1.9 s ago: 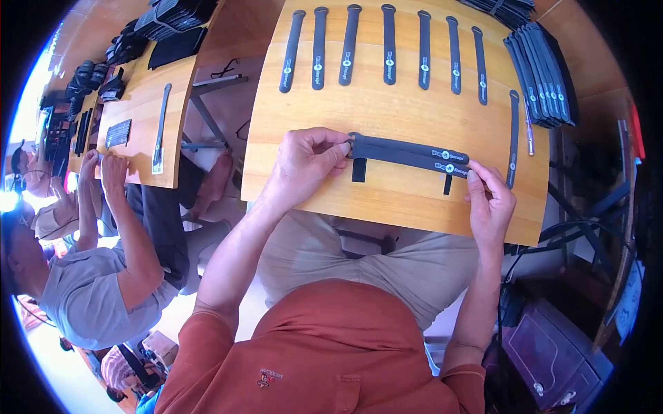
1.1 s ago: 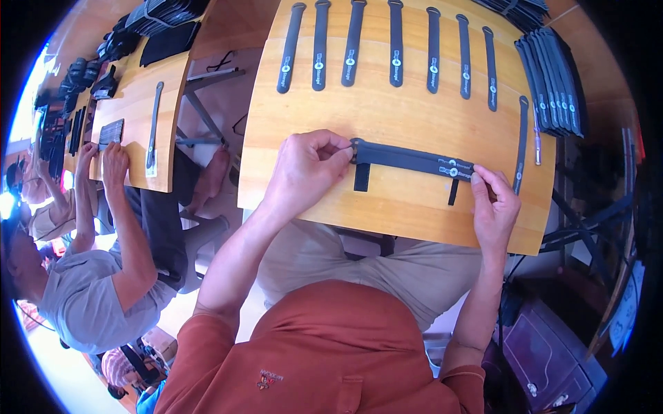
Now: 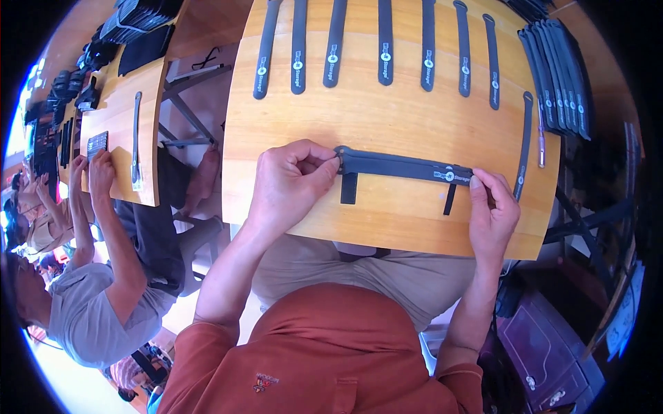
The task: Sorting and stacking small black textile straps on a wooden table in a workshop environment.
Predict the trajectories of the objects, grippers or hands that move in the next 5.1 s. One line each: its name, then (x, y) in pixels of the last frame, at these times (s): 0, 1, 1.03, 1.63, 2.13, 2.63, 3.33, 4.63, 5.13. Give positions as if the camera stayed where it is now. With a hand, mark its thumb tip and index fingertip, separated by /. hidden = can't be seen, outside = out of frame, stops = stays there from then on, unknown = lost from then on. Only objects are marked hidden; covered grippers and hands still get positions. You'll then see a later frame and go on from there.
left hand: (333, 164)/(332, 161) (330, 166)/(329, 165) (330, 166)/(329, 165) (329, 165)/(328, 164) (329, 164)/(328, 164) (331, 165)/(330, 162) (334, 162)/(333, 159) (382, 202)/(383, 154) (345, 197)/(345, 145)
right hand: (474, 177)/(474, 171) (472, 181)/(473, 174) (472, 181)/(473, 174) (471, 181)/(472, 174) (469, 181)/(471, 174) (472, 180)/(474, 172) (473, 179)/(474, 171) (401, 191)/(408, 158) (427, 193)/(443, 160)

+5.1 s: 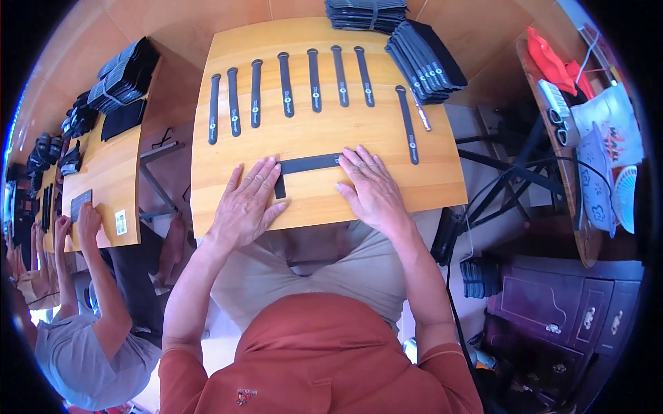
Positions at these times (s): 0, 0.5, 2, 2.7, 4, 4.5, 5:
black logo strap: (407, 122) (407, 122) (343, 239) (327, 193) (323, 175) stops
left hand: (283, 203)/(275, 166) (282, 201)/(270, 166) (297, 259)/(306, 246) (272, 203)/(272, 197) (267, 184)/(267, 183) (267, 188)/(266, 187) (268, 190)/(267, 188)
right hand: (343, 183)/(349, 157) (393, 189)/(407, 171) (400, 235)/(400, 224) (377, 189)/(377, 178) (372, 165)/(372, 158) stops

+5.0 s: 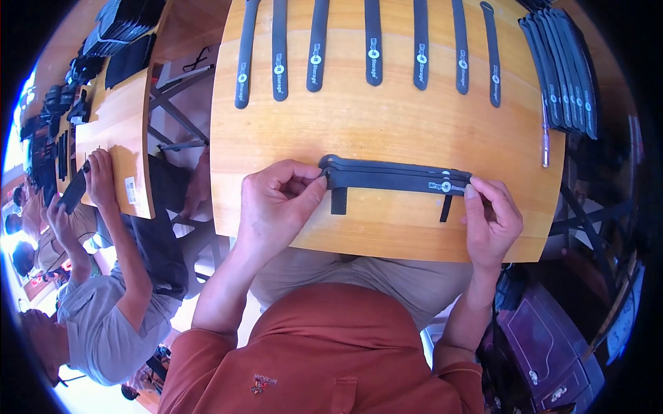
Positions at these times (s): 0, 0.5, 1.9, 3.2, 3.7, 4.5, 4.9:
left hand: (319, 183)/(318, 178) (318, 182)/(316, 178) (320, 180)/(318, 177) (320, 181)/(317, 176) (321, 180)/(316, 175) (319, 176)/(315, 176) (319, 175)/(312, 164)

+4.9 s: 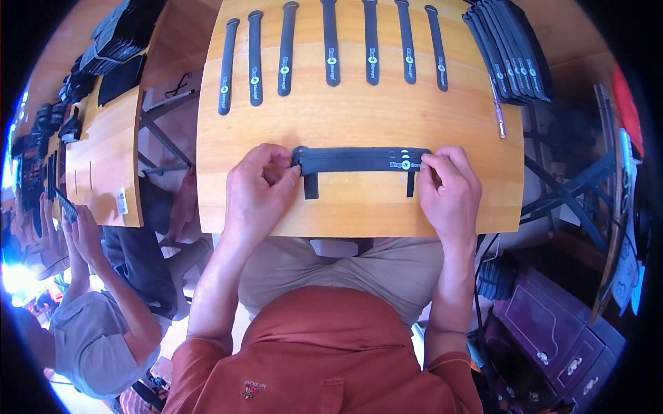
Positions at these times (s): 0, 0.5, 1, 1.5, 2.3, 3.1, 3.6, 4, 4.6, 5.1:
black logo strap: (438, 47) (438, 47) (438, 47) (438, 47) (469, 232) (391, 255) (367, 192) (363, 170) stops
left hand: (294, 171)/(287, 162) (323, 208)/(315, 158) (298, 211)/(296, 161) (300, 212)/(295, 164) (302, 223)/(300, 196) (330, 266)/(341, 241) (297, 195)/(300, 192) (295, 172)/(296, 174) stops
right hand: (428, 166)/(428, 161) (354, 194)/(364, 156) (393, 182)/(409, 150) (437, 106)/(446, 90) (471, 267)/(474, 266) (448, 248)/(453, 236) (435, 188)/(434, 179) (430, 171)/(429, 162) stops

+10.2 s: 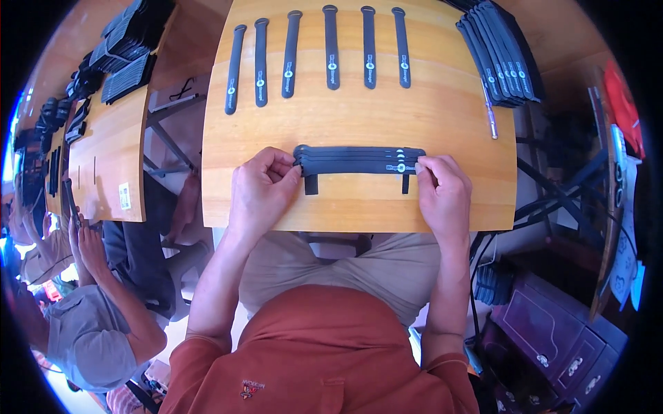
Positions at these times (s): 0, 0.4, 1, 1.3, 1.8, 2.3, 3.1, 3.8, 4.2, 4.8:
black logo strap: (402, 47) (402, 47) (402, 47) (402, 47) (402, 47) (402, 47) (402, 47) (402, 47) (414, 55) (455, 72)
left hand: (295, 171)/(291, 167) (295, 170)/(289, 161) (307, 178)/(306, 160) (331, 188)/(330, 161) (332, 188)/(327, 158) (332, 188)/(326, 159) (310, 208)/(298, 161) (308, 210)/(293, 170) (311, 206)/(301, 163) (308, 204)/(301, 166)
right hand: (423, 167)/(423, 162) (421, 169)/(422, 163) (353, 195)/(360, 163) (355, 195)/(362, 165) (388, 194)/(393, 170) (393, 190)/(397, 169) (368, 195)/(378, 162) (403, 81)/(411, 75) (425, 89)/(428, 93) (453, 121)/(455, 116)

